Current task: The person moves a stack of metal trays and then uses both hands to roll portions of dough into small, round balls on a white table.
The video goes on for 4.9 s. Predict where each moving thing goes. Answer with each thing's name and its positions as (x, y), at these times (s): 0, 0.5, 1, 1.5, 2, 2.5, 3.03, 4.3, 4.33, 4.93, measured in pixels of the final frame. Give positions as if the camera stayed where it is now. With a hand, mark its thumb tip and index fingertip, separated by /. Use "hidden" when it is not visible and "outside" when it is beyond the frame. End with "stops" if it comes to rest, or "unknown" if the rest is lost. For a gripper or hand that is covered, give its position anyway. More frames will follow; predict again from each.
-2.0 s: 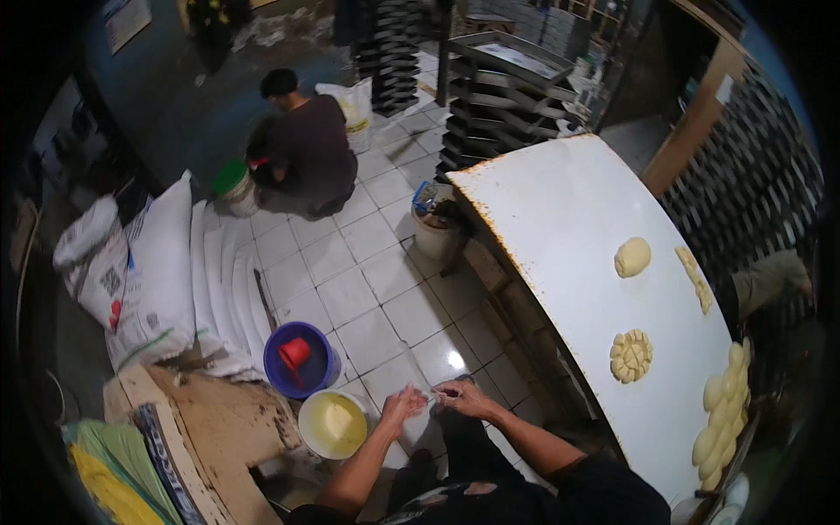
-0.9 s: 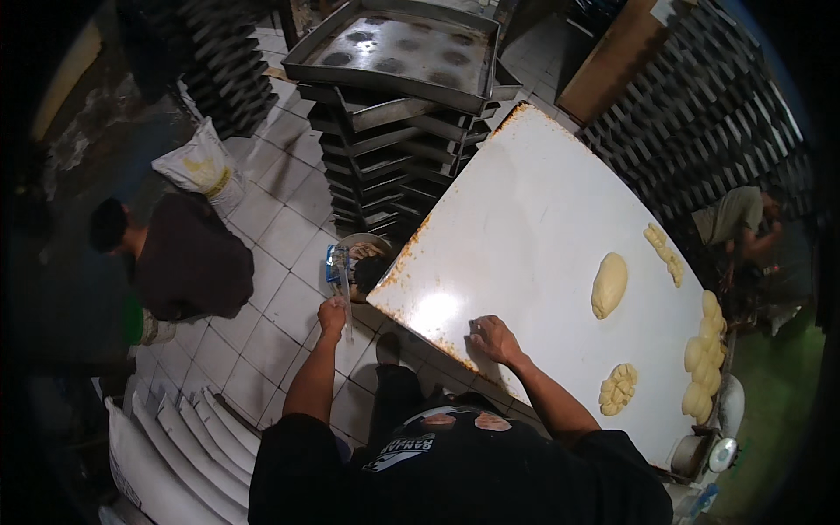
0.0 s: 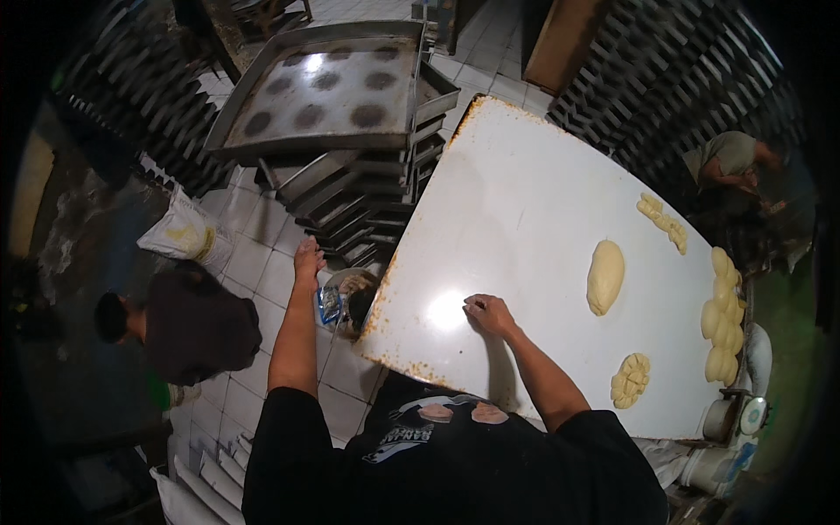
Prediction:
stack of metal baking trays: (328, 102) (328, 129) (333, 120) (363, 135) (422, 210) (490, 242) (492, 214) (547, 273) stops
left hand: (312, 237)/(314, 239) (311, 245)/(308, 243) (308, 251)/(310, 253) (303, 250)/(302, 249) (354, 259)/(352, 249) (395, 259)/(400, 248) (372, 267)/(385, 249) (555, 427)/(552, 435) (549, 422)/(547, 428) (524, 376)/(529, 362)
right hand: (468, 304)/(468, 299) (460, 159)/(459, 164) (438, 168)/(446, 166) (468, 199)/(471, 198) (518, 273)/(521, 269) (543, 316)/(545, 312) (541, 320)/(543, 310) (541, 459)/(536, 453) (559, 447)/(556, 442) (545, 375)/(556, 371)

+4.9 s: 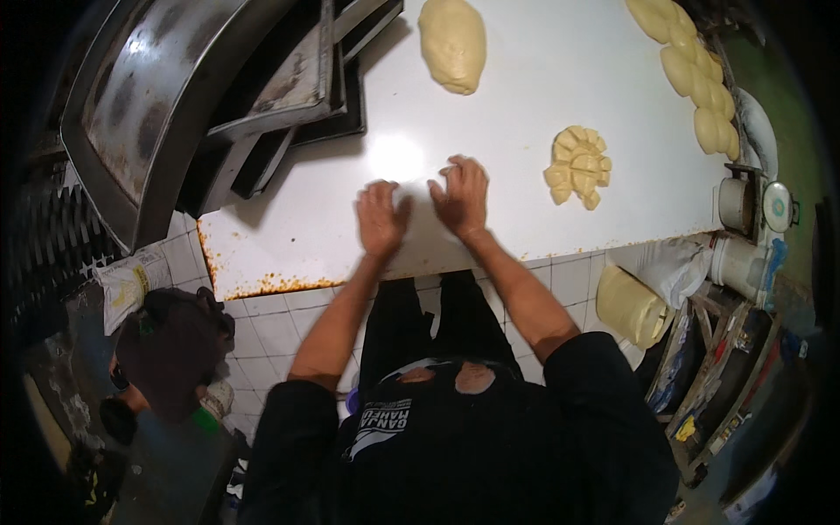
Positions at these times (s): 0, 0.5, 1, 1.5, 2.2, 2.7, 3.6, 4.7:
left hand: (407, 215)/(400, 194) (382, 241)/(383, 233) (401, 225)/(395, 220) (381, 231)/(373, 224) (434, 115)/(433, 115) (408, 216)/(399, 213) (384, 257)/(382, 245) (360, 315)/(347, 303)
right hand: (433, 201)/(444, 189) (434, 231)/(445, 220) (422, 208)/(428, 202) (434, 196)/(441, 187) (447, 233)/(451, 224) (412, 199)/(424, 194) (406, 209)/(399, 185) (369, 217)/(376, 205)

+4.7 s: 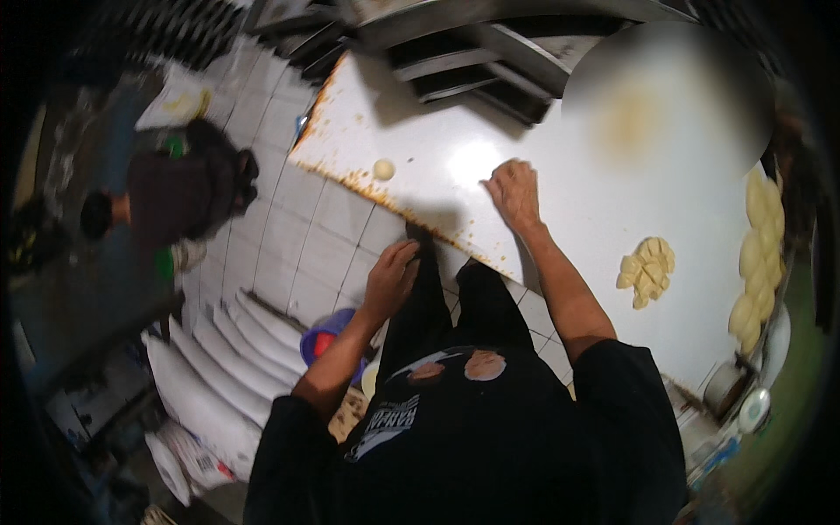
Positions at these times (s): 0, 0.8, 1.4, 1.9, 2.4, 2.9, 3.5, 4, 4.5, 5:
small dough ball: hidden hidden hidden hidden hidden hidden hidden hidden (468, 162) (489, 183)
left hand: (419, 265)/(419, 247) (409, 163)/(410, 146) (545, 257)/(542, 243) (447, 217)/(450, 205) (457, 232)/(458, 227) (479, 205)/(477, 204) (482, 198)/(479, 187) (468, 207)/(464, 199) (459, 213)/(463, 201) (411, 223)/(411, 200)
right hand: (483, 194)/(495, 189) (454, 245)/(465, 221) (594, 271)/(609, 274) (599, 260)/(607, 262) (496, 248)/(508, 245) (510, 203)/(526, 205) (515, 201)/(533, 201) (530, 222)/(542, 218) (478, 177)/(481, 148) (450, 202)/(459, 193)

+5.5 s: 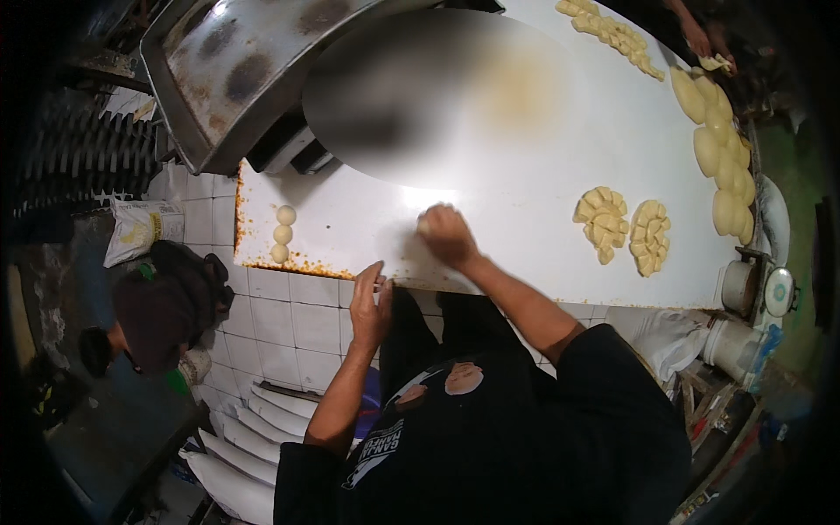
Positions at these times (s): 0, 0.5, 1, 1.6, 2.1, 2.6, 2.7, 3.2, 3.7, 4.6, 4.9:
small dough ball: (425, 226) hidden hidden hidden hidden (284, 199) stops
small dough ball: hidden hidden hidden hidden hidden (543, 320) (524, 309) hidden hidden hidden hidden
left hand: (387, 283)/(379, 263) (407, 280)/(399, 260) (373, 283)/(363, 270) (301, 213)/(289, 199) (313, 210)/(298, 193) (518, 294)/(519, 294) (501, 287)/(501, 288) (425, 265)/(437, 249) (420, 264)/(420, 254) (459, 215)/(447, 213) (421, 258)/(414, 243)
right hand: (421, 221)/(425, 216) (448, 240)/(449, 232) (433, 231)/(437, 222) (339, 282)/(329, 253) (569, 272)/(577, 273) (525, 313)/(530, 303) (561, 284)/(566, 275) (557, 278)/(564, 276) (447, 264)/(454, 250) (472, 271)/(475, 264) (433, 231)/(441, 225)

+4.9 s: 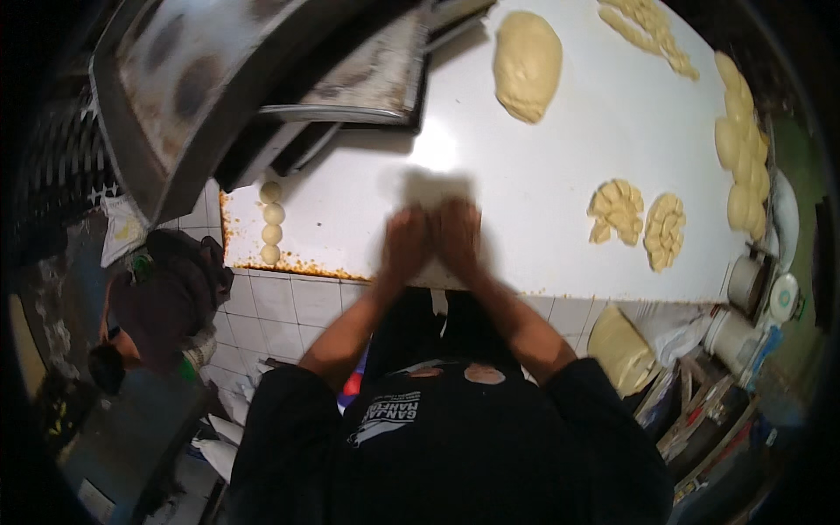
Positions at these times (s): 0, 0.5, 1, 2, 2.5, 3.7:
small dough ball: hidden hidden hidden (284, 185) hidden (262, 178)
left hand: (424, 248)/(417, 231) (402, 235)/(398, 232) (420, 241)/(414, 233) (279, 248)/(260, 242) (256, 180)/(236, 174) (448, 245)/(447, 233)
right hand: (437, 221)/(447, 215) (450, 239)/(464, 229) (439, 228)/(451, 221) (280, 204)/(282, 176) (382, 277)/(381, 254) (609, 227)/(620, 216)

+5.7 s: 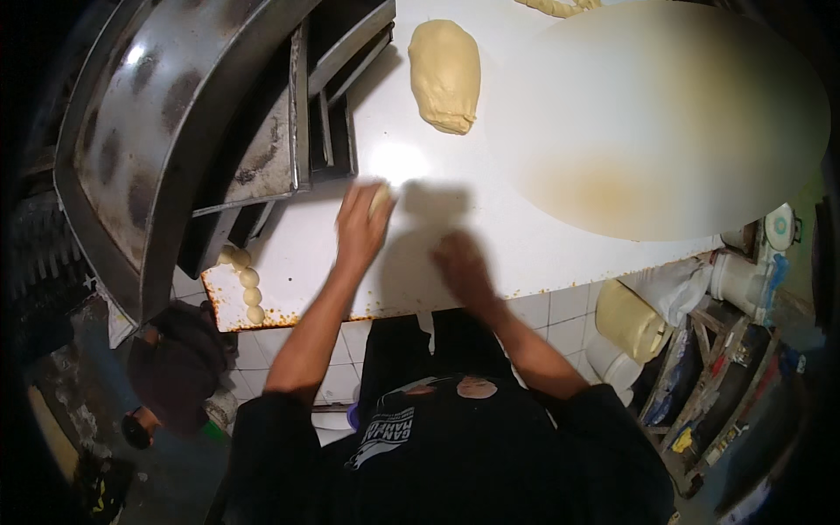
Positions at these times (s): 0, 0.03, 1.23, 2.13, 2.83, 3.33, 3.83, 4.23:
small dough ball: (379, 199) (398, 164) hidden hidden (250, 275) (250, 275) (250, 275) hidden
small dough ball: hidden hidden hidden (428, 222) hidden hidden hidden (219, 285)
left hand: (388, 198)/(382, 182) (398, 173)/(392, 157) (385, 257)/(375, 253) (364, 290)/(358, 278) (302, 284)/(295, 280) (294, 344)/(289, 338) (297, 373)/(287, 372) (265, 352)/(248, 346)
right hand: (440, 242)/(436, 229) (433, 257)/(431, 241) (396, 238)/(407, 232) (417, 237)/(413, 215) (350, 282)/(350, 275) (353, 289)/(353, 278) (326, 280)/(328, 269) (259, 315)/(241, 290)

